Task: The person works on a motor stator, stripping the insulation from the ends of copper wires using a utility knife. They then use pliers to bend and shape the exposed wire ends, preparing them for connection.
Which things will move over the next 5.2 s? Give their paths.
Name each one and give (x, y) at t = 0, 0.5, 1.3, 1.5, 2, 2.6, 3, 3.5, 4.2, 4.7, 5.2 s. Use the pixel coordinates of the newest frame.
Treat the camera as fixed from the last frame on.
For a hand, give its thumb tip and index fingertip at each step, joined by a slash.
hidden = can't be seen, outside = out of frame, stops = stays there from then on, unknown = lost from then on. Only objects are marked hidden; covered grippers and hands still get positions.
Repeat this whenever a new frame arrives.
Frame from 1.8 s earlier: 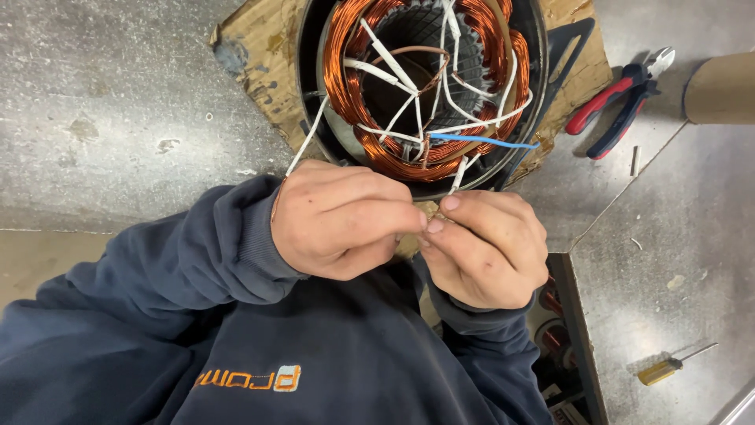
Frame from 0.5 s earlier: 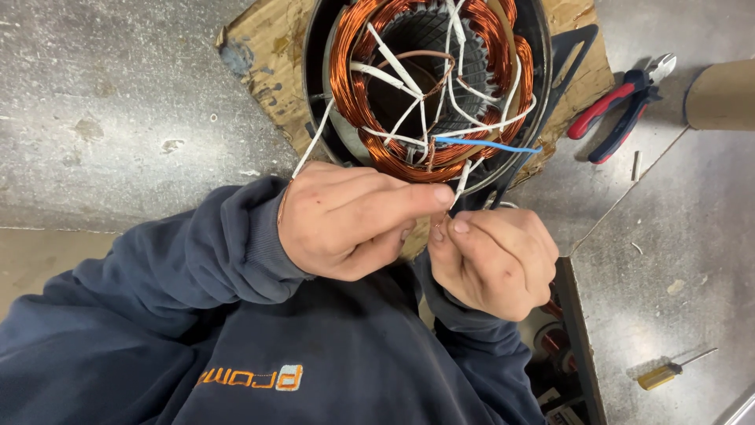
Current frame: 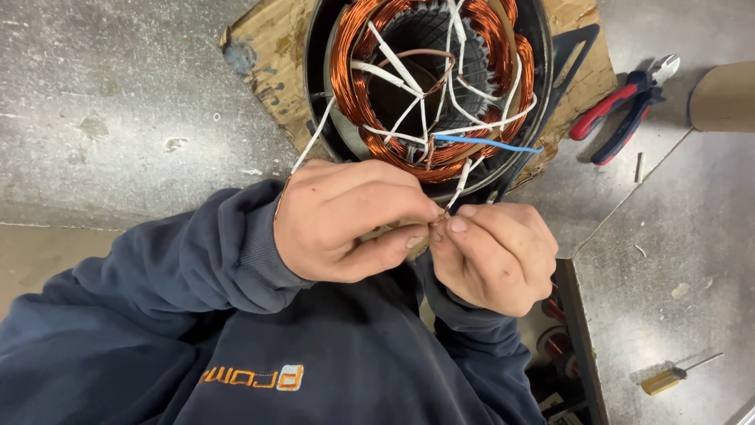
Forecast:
white-sleeved copper lead wire: (458, 194) (457, 196) (454, 197) (456, 198) (465, 186) (470, 202) (465, 197) (480, 201) stops
left hand: (419, 225)/(426, 203) (419, 229)/(426, 212) (417, 231)/(427, 218) (418, 232)/(426, 222) (443, 242)/(460, 199) (420, 233)/(445, 233) (456, 229)/(424, 217) (430, 259)/(412, 252) (445, 281)/(442, 270) (292, 172)/(281, 154) (333, 216)/(319, 204)
right hand: (431, 211)/(457, 219) (427, 218)/(455, 216) (429, 225)/(464, 218) (429, 228)/(451, 221) (470, 218)/(489, 204) (495, 204)/(497, 200) (481, 221)/(481, 194) (589, 285)/(587, 261) (487, 276)/(495, 262) (462, 264)/(470, 258) (476, 280)/(487, 275)

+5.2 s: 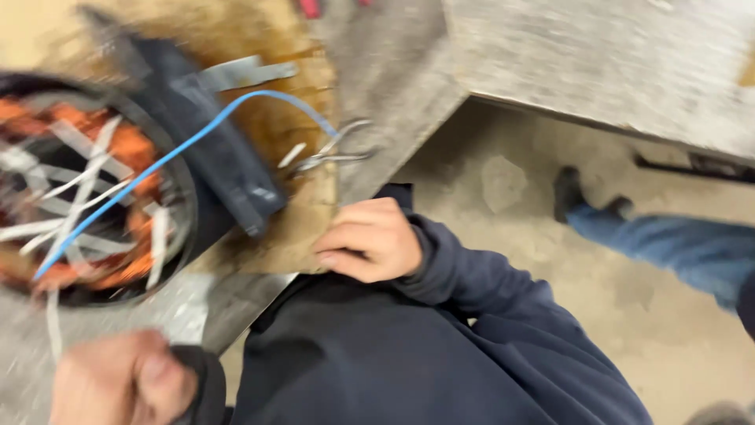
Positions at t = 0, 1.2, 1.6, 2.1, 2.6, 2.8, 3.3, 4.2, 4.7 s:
small silver needle-nose pliers: (330, 150) (317, 154) (363, 187) (378, 276) (359, 276) (331, 287) (238, 300) (269, 294) (252, 301)
left hand: (160, 348)/(151, 346) (180, 323)/(177, 328) (208, 328)/(196, 330) (258, 330)/(246, 324) (152, 359)/(152, 334) (153, 342)/(118, 341) (155, 336)/(124, 324) (199, 337)/(176, 315) (218, 322)/(222, 304)
right hand: (320, 257)/(321, 247) (322, 171)/(297, 138) (354, 197)/(354, 175) (368, 287)/(369, 271) (350, 297)/(343, 278) (325, 306)/(315, 304) (226, 316)/(214, 311) (251, 308)/(252, 303) (261, 313)/(249, 301)

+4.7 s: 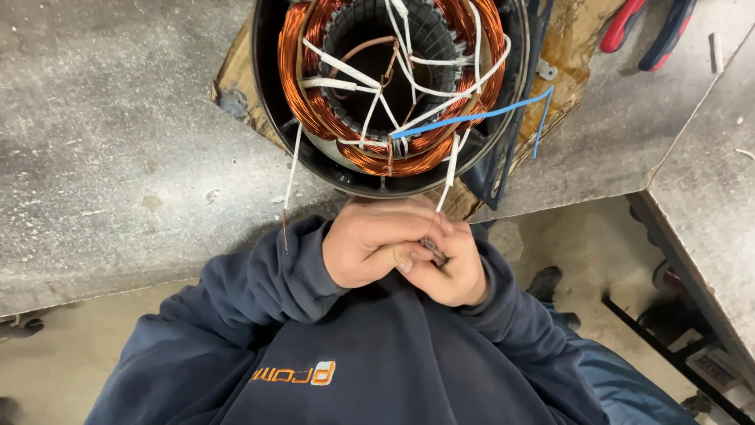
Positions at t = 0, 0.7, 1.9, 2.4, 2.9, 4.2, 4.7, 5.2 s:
small silver needle-nose pliers: (432, 250) (431, 244) (424, 240) (424, 241) (427, 241) (444, 234) (445, 232) (444, 226)
flat steel knife blade: (545, 70) (545, 70) hidden (594, 76) (633, 147) (437, 244) (434, 241) (437, 227)
left hand: (428, 256)/(436, 241) (436, 260)/(441, 257) (451, 244)/(421, 242) (449, 237)/(417, 239) (447, 232)/(410, 236) (444, 240)/(438, 230) (445, 230)/(429, 219) (424, 214)/(414, 201)
right hand: (407, 260)/(403, 243) (399, 272)/(397, 231) (552, 76)/(548, 52) (563, 125)/(606, 72) (630, 169)/(626, 185) (474, 244)/(497, 241) (476, 249)/(497, 241) (479, 243)/(499, 230)

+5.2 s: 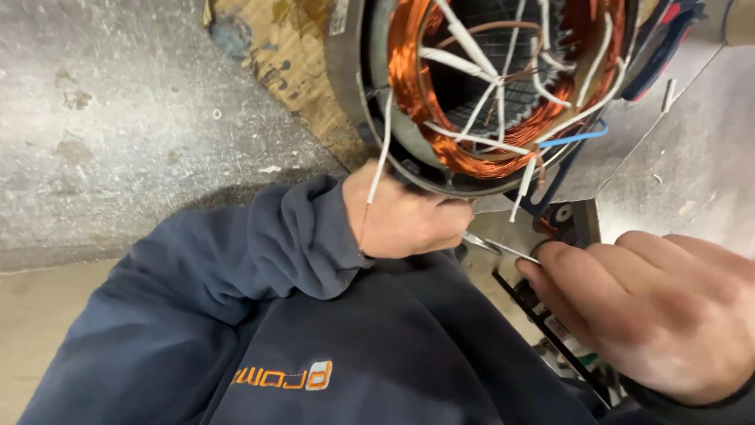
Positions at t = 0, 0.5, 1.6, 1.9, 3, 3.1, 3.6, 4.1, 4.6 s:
small silver needle-nose pliers: (477, 241) (481, 237) (476, 241) (476, 248) (465, 250) (469, 251) (446, 245) (441, 253) (440, 257)
flat steel knife blade: (514, 251) (522, 240) (532, 240) (528, 242) (506, 263) (503, 257) (501, 264) (499, 246) (499, 254)
white-sleeved copper lead wire: (518, 203) (520, 198) (517, 203) (512, 210) (494, 212) (499, 214) (476, 205) stops
left hand: (452, 223)/(449, 209) (458, 222)/(452, 209) (455, 230)/(456, 211) (468, 233)/(481, 212) (486, 228)/(463, 228) (491, 235)/(467, 231) (470, 235)/(463, 237) (472, 265)/(469, 271) (462, 284)/(452, 296)
right hand: (530, 268)/(555, 259) (526, 260)/(563, 260) (539, 254)/(564, 251) (528, 241)/(554, 244) (499, 262)/(521, 261) (499, 260)/(518, 258) (495, 268)/(513, 263) (500, 254)/(520, 250) (501, 266)/(519, 259)

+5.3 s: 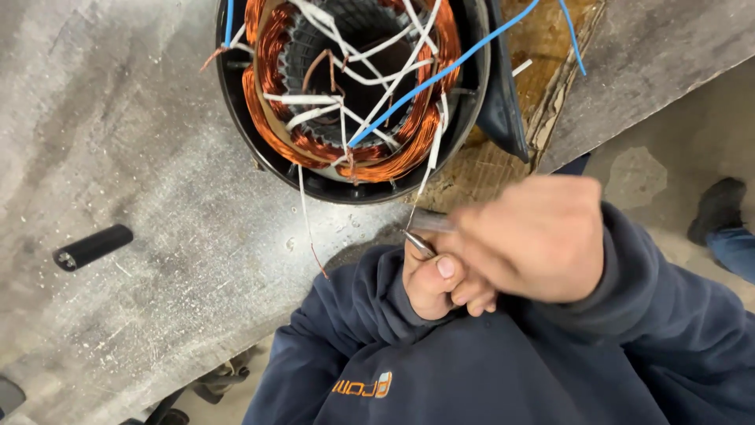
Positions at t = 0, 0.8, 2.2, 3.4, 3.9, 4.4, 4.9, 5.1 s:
small silver needle-nose pliers: (421, 246) (421, 242) (446, 242) (423, 243) (422, 245) (430, 244) stops
flat steel knife blade: (433, 222) (436, 221) (469, 200) (428, 228) (426, 213) (432, 213) (449, 219) (453, 240)
white-sleeved copper lead wire: (425, 179) (426, 175) (455, 173) (431, 179) (429, 183) (435, 180) (448, 185) (458, 187)
left hand: (448, 263)/(460, 280) (447, 258)/(454, 272) (479, 247)/(455, 256) (451, 265)/(444, 282) (450, 259)/(441, 281) (458, 253)/(445, 274) (459, 244)/(446, 252) (459, 247)/(448, 249)
right hand: (448, 236)/(462, 223) (451, 233)/(469, 224) (485, 208)/(488, 193) (450, 239)/(443, 221) (456, 224)/(451, 206) (468, 222)/(468, 204) (484, 242)/(481, 218) (499, 268)/(489, 240)

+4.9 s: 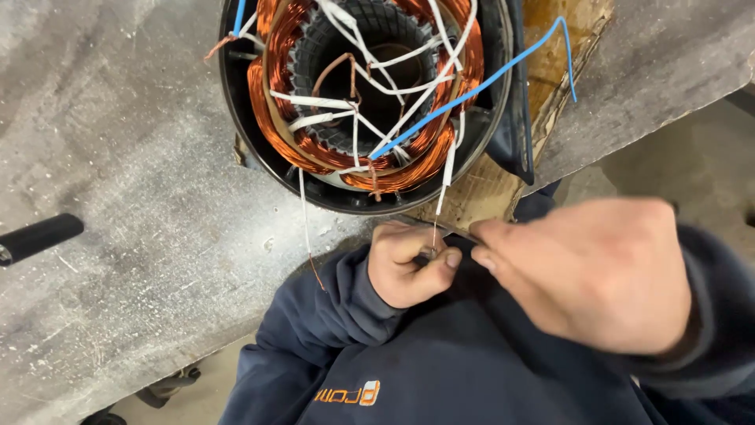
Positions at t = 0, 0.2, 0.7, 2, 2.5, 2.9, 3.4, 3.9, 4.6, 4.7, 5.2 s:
small silver needle-nose pliers: (427, 254) (430, 254) (429, 239) (434, 238) (429, 236) (421, 239) (396, 280) (395, 253) (370, 274) (374, 267) (409, 229)
flat steel knife blade: (460, 233) (463, 252) (584, 237) (449, 209) (443, 191) (539, 174) (646, 155) (616, 69) stops
white-sleeved copper lead wire: (442, 195) (453, 198) (471, 174) (475, 170) (464, 162) (459, 178) (437, 187) (437, 187) (439, 183) (442, 184) (442, 196)
left hand: (454, 254)/(439, 262) (454, 258)/(442, 259) (414, 246)/(393, 247) (411, 240)/(394, 245) (410, 247)/(392, 246) (401, 249)/(382, 246) (410, 296)/(396, 292) (440, 237)/(410, 204) (388, 263)/(379, 267) (396, 263)/(387, 264) (435, 250)/(430, 243)
right hand: (490, 255)/(489, 232) (502, 281)/(494, 254) (605, 281)/(592, 210) (502, 238)/(458, 205) (525, 255)/(451, 220) unknown

